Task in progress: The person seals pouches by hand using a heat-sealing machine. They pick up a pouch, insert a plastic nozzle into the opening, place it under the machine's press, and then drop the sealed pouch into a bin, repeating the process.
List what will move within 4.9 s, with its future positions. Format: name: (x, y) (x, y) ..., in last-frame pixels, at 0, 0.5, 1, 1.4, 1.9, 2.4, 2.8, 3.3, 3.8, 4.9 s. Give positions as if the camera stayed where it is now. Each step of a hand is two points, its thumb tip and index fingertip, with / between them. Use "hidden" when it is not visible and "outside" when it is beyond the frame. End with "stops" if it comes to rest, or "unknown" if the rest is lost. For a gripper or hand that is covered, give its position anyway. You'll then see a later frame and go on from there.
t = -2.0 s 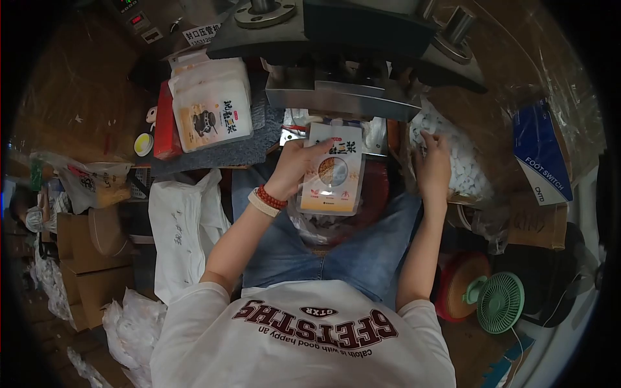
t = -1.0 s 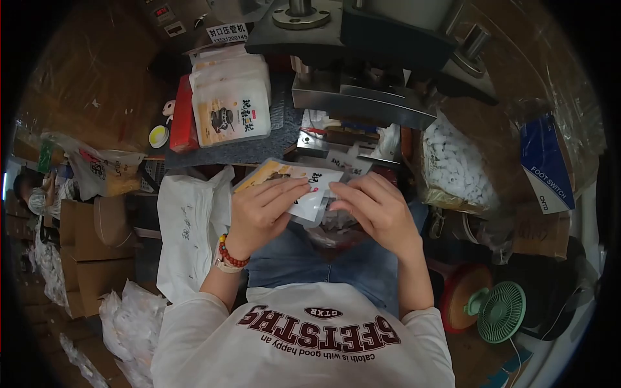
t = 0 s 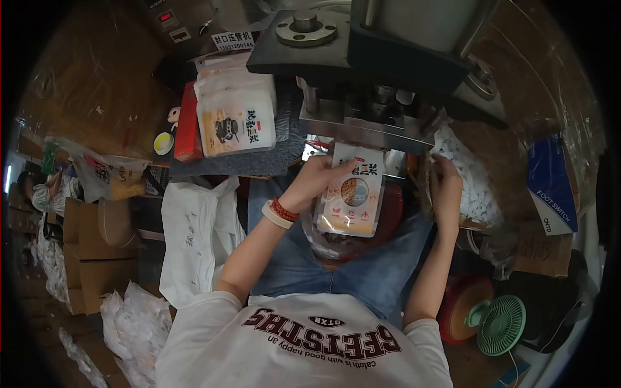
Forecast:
printed soy milk pouch: (237, 124) (256, 178) (314, 203) (352, 220) (352, 187) (342, 195) (342, 195) hidden hidden hidden
printed soy milk pouch: hidden (237, 124) (237, 124) (237, 124) (237, 124) (269, 179) (318, 214) (354, 191) (354, 188) hidden
printed soy milk pouch: hidden hidden hidden hidden hidden (236, 124) (236, 124) (236, 124) (249, 168) (355, 187)
white plastic nozzle: hidden (368, 197) (364, 210) (362, 174) hidden hidden hidden hidden hidden hidden
white plastic nozzle: hidden hidden hidden hidden hidden (378, 199) (335, 210) hidden hidden hidden
left hand: (353, 166)/(353, 168) (258, 193)/(265, 178) (304, 213)/(321, 198) (349, 203)/(349, 199) (337, 155)/(331, 153) (259, 197)/(270, 178) (310, 221)/(320, 206) (353, 166)/(359, 168) (248, 191)/(261, 174) (349, 164)/(347, 169)
right hand: (432, 168)/(434, 155) (368, 206)/(374, 191) (369, 222)/(374, 206) (390, 193)/(402, 168) (440, 180)/(442, 164) (370, 210)/(384, 177) (353, 217)/(345, 195) (439, 171)/(442, 160) (442, 175)/(448, 166) (435, 171)/(439, 161)

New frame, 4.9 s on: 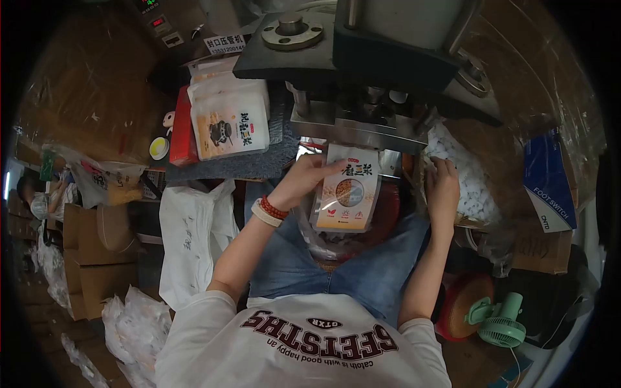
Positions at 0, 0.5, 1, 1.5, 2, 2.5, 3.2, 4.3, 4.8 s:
printed soy milk pouch: (231, 126) (257, 176) (329, 206) (346, 191) (347, 186) hidden hidden hidden hidden
printed soy milk pouch: hidden (231, 127) (231, 127) (231, 127) (257, 173) (335, 223) (349, 189) hidden hidden
printed soy milk pouch: hidden hidden hidden hidden (230, 127) (230, 127) (230, 127) (345, 192) (344, 188)
printed soy milk pouch: hidden hidden hidden hidden hidden hidden hidden (232, 127) (245, 146)
white plastic nozzle: hidden (364, 197) (347, 196) hidden hidden hidden hidden hidden hidden
white plastic nozzle: hidden hidden hidden hidden (402, 192) (353, 181) hidden hidden hidden
white plastic nozzle: hidden hidden hidden hidden hidden hidden (439, 161) (353, 145) (350, 157)
left hand: (342, 165)/(341, 170) (254, 196)/(268, 177) (324, 213)/(332, 202) (344, 159)/(348, 160) (248, 196)/(263, 177) (336, 213)/(338, 209) (275, 147)/(250, 119) (345, 161)/(351, 164) (269, 184)/(253, 143)
right hand: (430, 170)/(434, 159) (364, 210)/(370, 181) (359, 210)/(350, 185) (429, 173)/(432, 161) (402, 196)/(410, 175) (356, 196)/(373, 166) (438, 167)/(441, 154) (439, 168)/(443, 159) (439, 167)/(449, 151)

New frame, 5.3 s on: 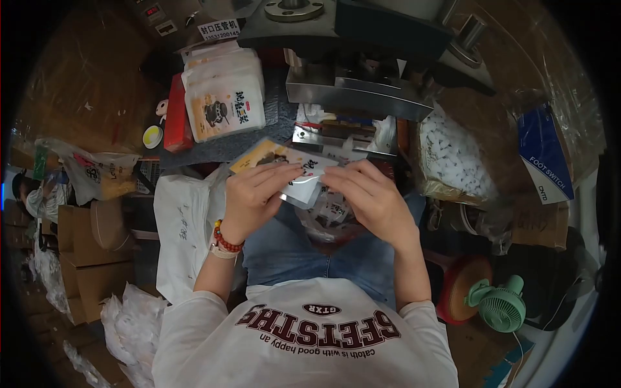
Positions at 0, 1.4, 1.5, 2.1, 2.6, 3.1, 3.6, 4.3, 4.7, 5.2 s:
printed soy milk pouch: (283, 172) (344, 166) (344, 166) (344, 166) hidden hidden hidden hidden hidden hidden
printed soy milk pouch: (226, 109) (226, 109) (226, 109) (276, 170) (295, 174) (328, 193) (347, 157) (345, 158) hidden hidden
printed soy milk pouch: hidden hidden hidden (226, 108) (226, 108) (226, 108) (226, 108) (251, 157) (319, 177) (347, 160)
white plastic nozzle: hidden hidden (441, 149) (347, 184) (350, 176) (355, 190) hidden hidden hidden hidden
white plastic nozzle: hidden hidden hidden hidden hidden hidden hidden (370, 168) (335, 175) hidden
left hand: (277, 186)/(297, 170) (316, 130)/(316, 127) (273, 122)/(247, 97) (274, 187)/(287, 167) (301, 191)/(318, 171) (327, 205)/(333, 195) (344, 134)/(348, 141) (251, 176)/(265, 155) (308, 190)/(322, 176) (346, 138)/(349, 145)
right hand: (340, 190)/(329, 174) (427, 147)/(428, 135) (437, 143)/(441, 136) (343, 194)/(346, 182) (366, 185)/(365, 175) (363, 205)/(357, 180) (427, 149)/(431, 139) (370, 179)/(378, 152) (344, 187)/(337, 165) (424, 154)/(424, 142)

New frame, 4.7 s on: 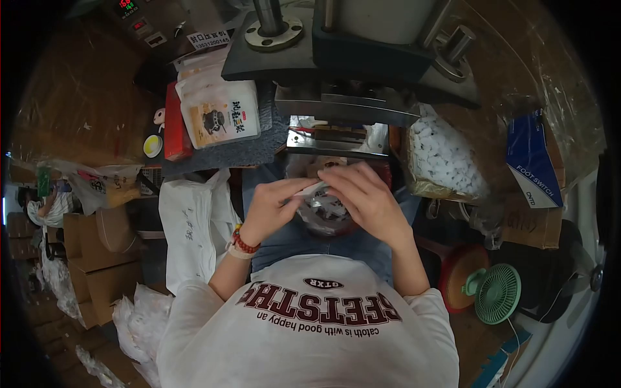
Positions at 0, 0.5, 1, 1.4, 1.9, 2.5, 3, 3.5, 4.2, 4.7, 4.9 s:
printed soy milk pouch: (309, 189) (336, 168) (334, 167) hidden hidden hidden hidden hidden hidden hidden hidden
printed soy milk pouch: (222, 116) (222, 116) (241, 154) (299, 199) (337, 169) (340, 163) (340, 163) hidden hidden hidden hidden
printed soy milk pouch: hidden hidden (221, 116) (221, 116) (221, 116) (221, 116) (221, 116) (237, 153) (280, 186) (335, 189) (337, 170)
white plastic nozzle: hidden hidden (385, 159) (329, 193) (340, 127) hidden hidden hidden hidden hidden hidden
white plastic nozzle: hidden hidden hidden hidden hidden hidden hidden hidden (334, 188) (339, 139) (341, 127)
left hand: (302, 195)/(314, 183) (337, 144)/(341, 148) (247, 178)/(254, 160) (291, 202)/(303, 188) (331, 142)/(335, 147) (265, 107)/(253, 93) (249, 109)/(219, 91) (244, 175)/(247, 158) (276, 206)/(289, 186) (332, 172)/(336, 177) (333, 146)/(339, 150)
right hand: (334, 194)/(326, 175) (415, 155)/(415, 142) (382, 169)/(390, 149) (330, 204)/(330, 168) (427, 155)/(434, 139) (322, 336)/(316, 328) (420, 130)/(421, 117) (419, 157)/(420, 148) (328, 198)/(329, 186) (407, 160)/(415, 147) (421, 148)/(425, 140)

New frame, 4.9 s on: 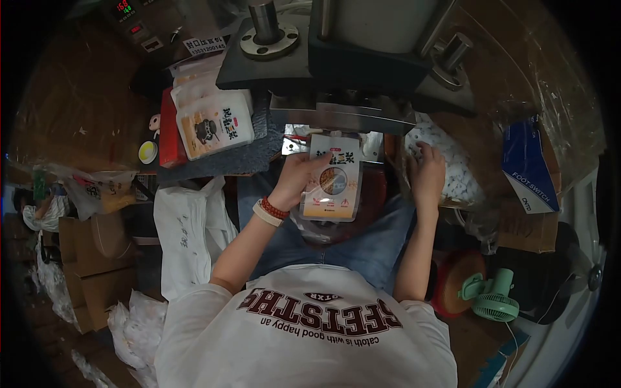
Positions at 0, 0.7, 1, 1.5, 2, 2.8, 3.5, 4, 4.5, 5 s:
printed soy milk pouch: (214, 125) (234, 159) (235, 159) (252, 176) (321, 212) (331, 176) hidden hidden hidden hidden
printed soy milk pouch: hidden (213, 125) (213, 125) (213, 125) (213, 125) (233, 147) (323, 207) (329, 177) (330, 176) hidden
printed soy milk pouch: hidden hidden hidden hidden hidden (213, 122) (213, 122) (213, 122) (239, 175) (85, 211)
white plastic nozzle: (336, 135) (336, 149) (337, 154) hidden hidden hidden hidden hidden hidden hidden
white plastic nozzle: hidden hidden hidden (362, 182) (333, 175) hidden hidden hidden hidden hidden
white plastic nozzle: hidden hidden hidden hidden hidden (420, 155) (334, 162) hidden hidden hidden
white plastic nozzle: hidden hidden hidden hidden hidden hidden hidden hidden (424, 152) (359, 213)
left hand: (327, 154)/(334, 159) (240, 182)/(248, 160) (239, 181)/(248, 159) (249, 195)/(260, 178) (316, 202)/(320, 196) (250, 175)/(242, 143) (323, 193)/(324, 196) (323, 158)/(322, 159) (234, 194)/(245, 175) (71, 233)/(70, 213)
right hand: (416, 156)/(420, 147) (412, 152)/(410, 137) (410, 154)/(408, 135) (366, 193)/(370, 176) (343, 190)/(346, 162) (412, 159)/(422, 148) (341, 182)/(355, 153) (412, 158)/(412, 145) (419, 157)/(427, 145) (356, 226)/(368, 201)

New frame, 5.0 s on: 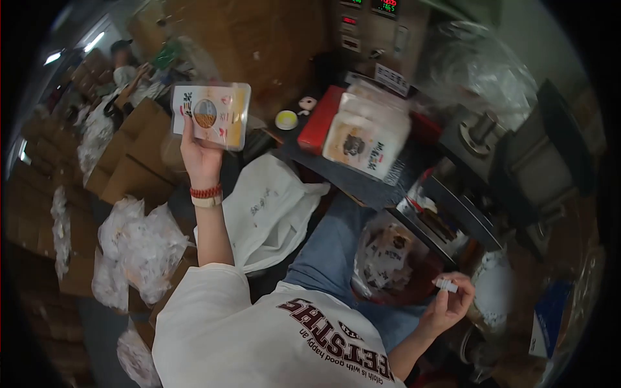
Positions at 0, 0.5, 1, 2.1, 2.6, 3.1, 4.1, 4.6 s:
printed soy milk pouch: (210, 114) (144, 117) (257, 113) (396, 257) (421, 251) (419, 251) (416, 254) (395, 256)
white plastic nozzle: (445, 285) (410, 277) (401, 266) (423, 257) hidden hidden (444, 228) hidden
left hand: (186, 117)/(197, 102) (129, 124)/(135, 112) (252, 121)/(254, 115) (391, 263)/(399, 259) (432, 236)/(432, 239) (430, 236)/(430, 238) (420, 238)/(422, 237) (330, 310)/(332, 307)
right hand: (440, 292)/(455, 280) (408, 282)/(418, 270) (399, 268)/(407, 259) (416, 266)/(428, 252) outside/(369, 350) outside/(332, 349) (476, 284)/(480, 279) (478, 279)/(484, 277)

